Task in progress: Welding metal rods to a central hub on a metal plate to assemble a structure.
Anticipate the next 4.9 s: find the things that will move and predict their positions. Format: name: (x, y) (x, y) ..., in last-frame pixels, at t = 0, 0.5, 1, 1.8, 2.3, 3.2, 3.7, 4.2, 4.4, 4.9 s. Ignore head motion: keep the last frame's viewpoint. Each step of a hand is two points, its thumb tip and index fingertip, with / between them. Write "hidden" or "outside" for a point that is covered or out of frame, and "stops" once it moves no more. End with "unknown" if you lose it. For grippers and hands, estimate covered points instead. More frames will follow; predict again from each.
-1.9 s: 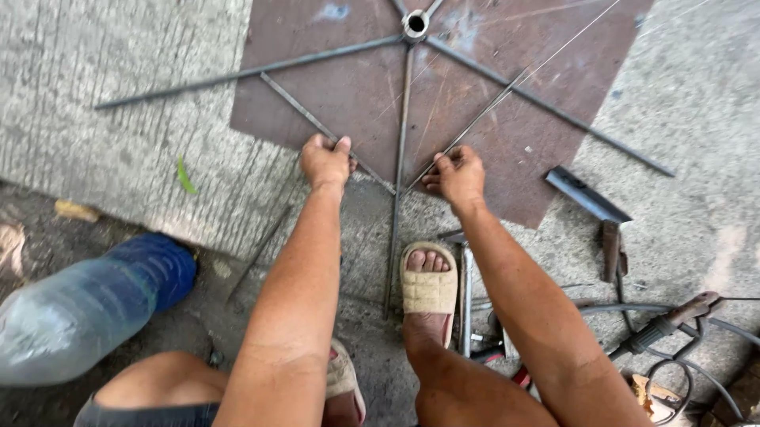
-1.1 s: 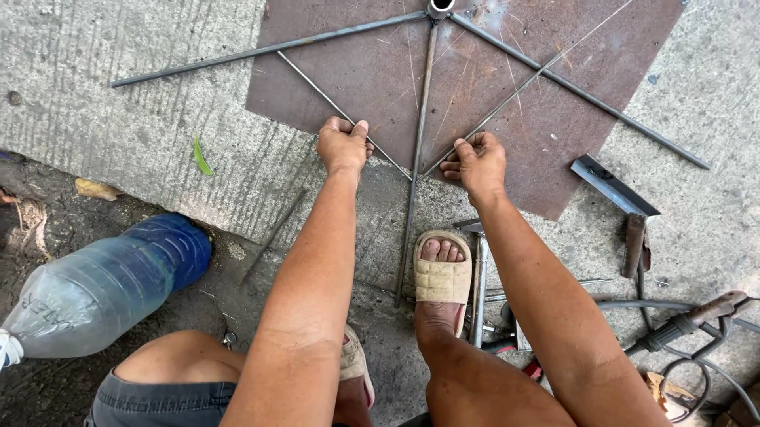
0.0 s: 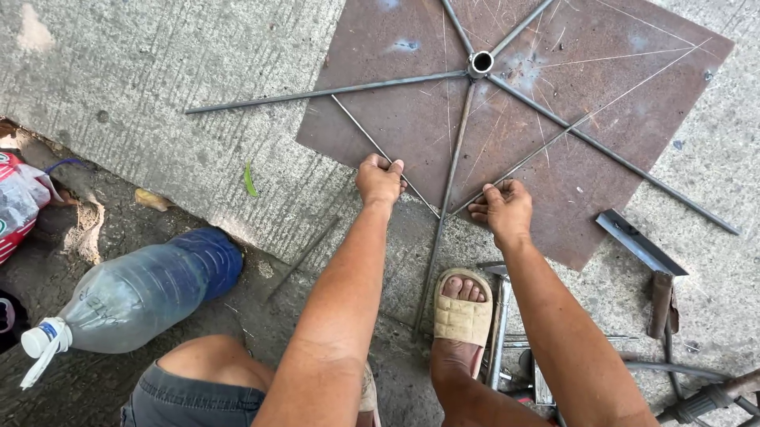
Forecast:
thin steel rod: (386, 157) (380, 156) (378, 158) (388, 151) (393, 152) (401, 154) (398, 150) (409, 151) (404, 157) (406, 158)
thin steel rod: (512, 171) (506, 167) (511, 168) (514, 166) (515, 162) (536, 174) (541, 176) (551, 176) (543, 184) (546, 183)
left hand: (396, 164)/(391, 167) (391, 164)/(386, 168) (389, 166)/(383, 169) (399, 162)/(394, 165) (404, 167)/(398, 169) (414, 164)/(408, 167) (411, 164)/(406, 167) (420, 162)/(412, 164) (416, 166)/(408, 169) (417, 169)/(410, 172)
right hand: (492, 185)/(496, 186) (487, 182)/(492, 184) (488, 182)/(492, 184) (493, 183)/(497, 184) (484, 190)/(486, 193) (503, 189)/(506, 191) (505, 193)/(509, 195) (515, 194)/(518, 198) (510, 199)/(512, 202) (510, 199)/(514, 203)

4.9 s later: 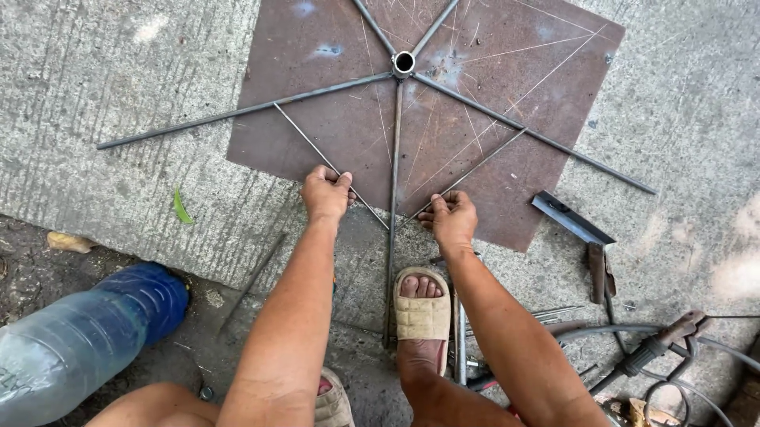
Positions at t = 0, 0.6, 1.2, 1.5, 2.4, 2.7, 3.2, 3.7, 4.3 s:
thin steel rod: (468, 174) (467, 178) (472, 175) (475, 172) (476, 175) (475, 170) (478, 166) (481, 165) (482, 171)
right hand: (438, 195)/(442, 197) (439, 197)/(445, 198) (449, 189)/(453, 190) (448, 188)/(452, 191) (447, 190)/(453, 191) (447, 189)/(452, 192) (449, 185)/(454, 187) (451, 183)/(455, 185) (455, 185)/(461, 188)

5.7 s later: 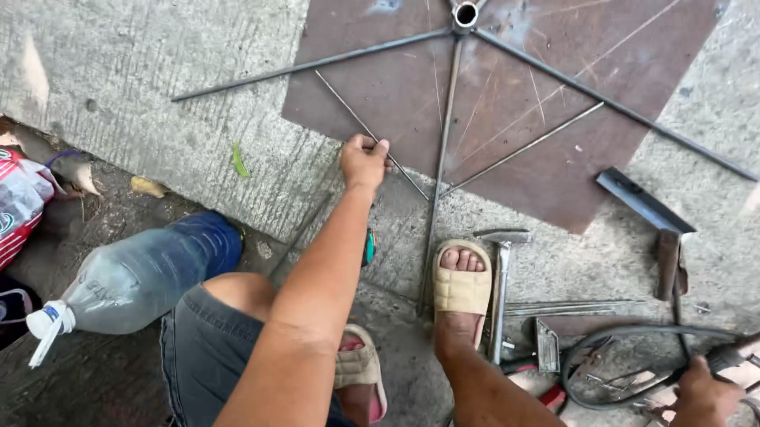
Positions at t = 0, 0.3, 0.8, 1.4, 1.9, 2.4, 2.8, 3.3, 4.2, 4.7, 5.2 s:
green tape measure: (369, 247) (370, 247) (371, 247) (372, 247) (404, 258) (311, 235) (343, 213) (369, 172) (367, 157) stops
left hand: (383, 145)/(379, 147) (392, 142)/(384, 145) (397, 148)/(389, 152) (385, 260)/(370, 227) (407, 267)/(397, 247) (309, 238)/(310, 232) (341, 215)/(343, 210) (357, 173)/(356, 165) (345, 161)/(352, 156) (350, 162)/(354, 158) (338, 155)/(345, 155)
right hand: (701, 356)/(709, 383) (720, 345)/(744, 382) unknown

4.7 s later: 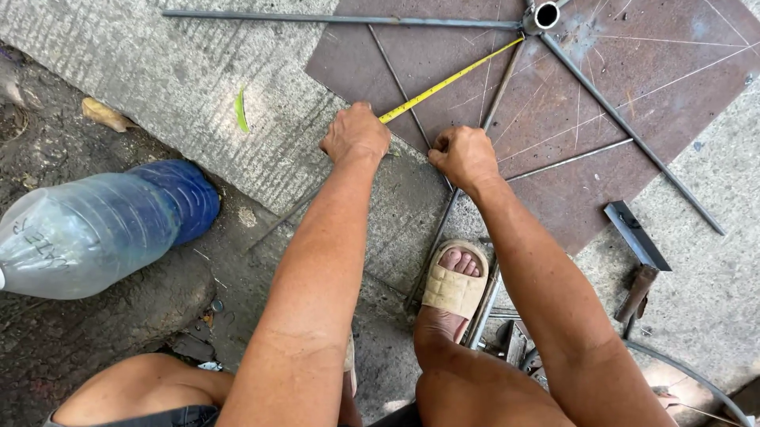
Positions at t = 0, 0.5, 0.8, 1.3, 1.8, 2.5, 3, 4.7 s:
thin steel rod: (411, 109) (406, 104) (407, 102) (408, 101) (405, 99) (405, 96) (414, 115) (424, 98)
dark steel rod: (289, 213) (289, 213) (289, 213) (256, 222) (272, 225) stops
green tape measure: (369, 125) (365, 120) (364, 117) (351, 175) (351, 203) stops
welding electrode holder with cable: hidden hidden hidden hidden hidden hidden (681, 414) (729, 395)
left hand: (373, 126)/(373, 121) (365, 116)/(367, 116) (365, 119)/(366, 111) (366, 173)/(350, 167) (416, 105)/(402, 111) (410, 107)/(406, 108) (418, 115)/(415, 114) (423, 99)/(422, 101)
right hand: (432, 154)/(437, 153) (428, 151)/(433, 150) (428, 149)/(434, 148) (427, 149)/(432, 148) (428, 151)/(433, 148) (429, 154)/(434, 147) (631, 358)/(621, 361) (742, 358)/(741, 357)

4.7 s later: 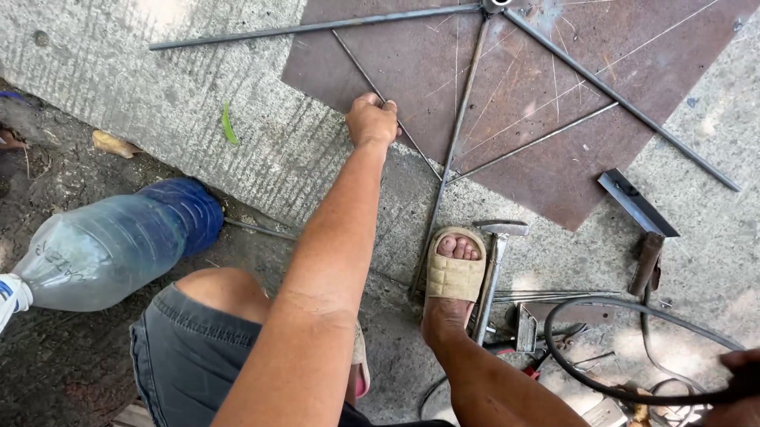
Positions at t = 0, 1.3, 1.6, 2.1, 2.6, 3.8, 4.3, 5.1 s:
thin steel rod: (386, 104) (382, 115) (381, 115) (383, 116) (380, 115) (378, 113) (382, 110) (377, 122)
welding electrode holder with cable: (746, 380) (463, 142) (454, 139) (451, 136) (447, 137) (611, 176) (621, 176) (619, 214)
left hand: (389, 105)/(389, 108) (383, 115)/(380, 125) (383, 114)/(381, 123) (384, 115)/(381, 124) (384, 115)/(382, 123) (381, 117)/(380, 125) (383, 114)/(381, 124) (378, 117)/(374, 127)
right hand: (754, 338)/(754, 336) (436, 219)/(493, 132) (432, 218)/(484, 130) (429, 216)/(480, 128) (426, 215)/(480, 127) (538, 230)/(641, 182) (543, 231)/(639, 182) (548, 261)/(651, 216)

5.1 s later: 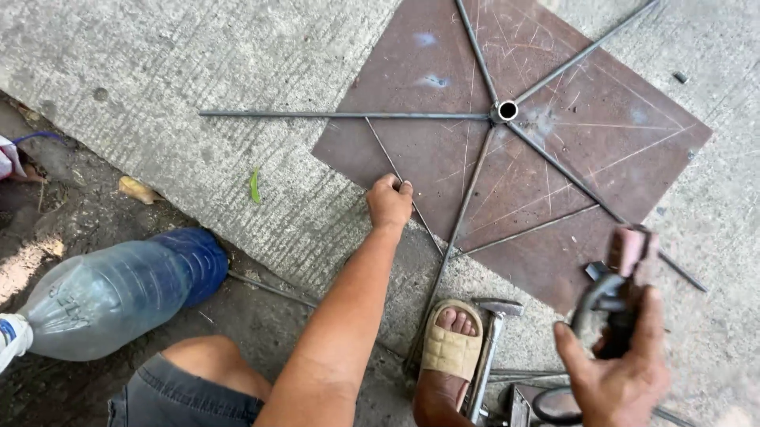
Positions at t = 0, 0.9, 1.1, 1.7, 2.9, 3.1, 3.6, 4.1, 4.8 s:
thin steel rod: (404, 186) (402, 182) (402, 179) (398, 175) (402, 169) (400, 167) (396, 178) stops
welding electrode holder with cable: (627, 280) (605, 248) (651, 254) (653, 248) (633, 260) (616, 255) (526, 242) (477, 213) (470, 212)
left hand: (405, 182)/(400, 190) (404, 182)/(401, 191) (403, 181)/(401, 189) (400, 177)/(397, 187) (404, 171)/(404, 177) (403, 170)/(403, 175) (396, 171)/(391, 179) stops
right hand: (566, 319)/(654, 284) (552, 289)/(633, 252) (576, 292)/(653, 252) (590, 286)/(676, 261) (584, 305)/(639, 267) (570, 303)/(622, 264) (489, 295)/(548, 247) (445, 271)/(499, 214) (444, 269)/(493, 211)

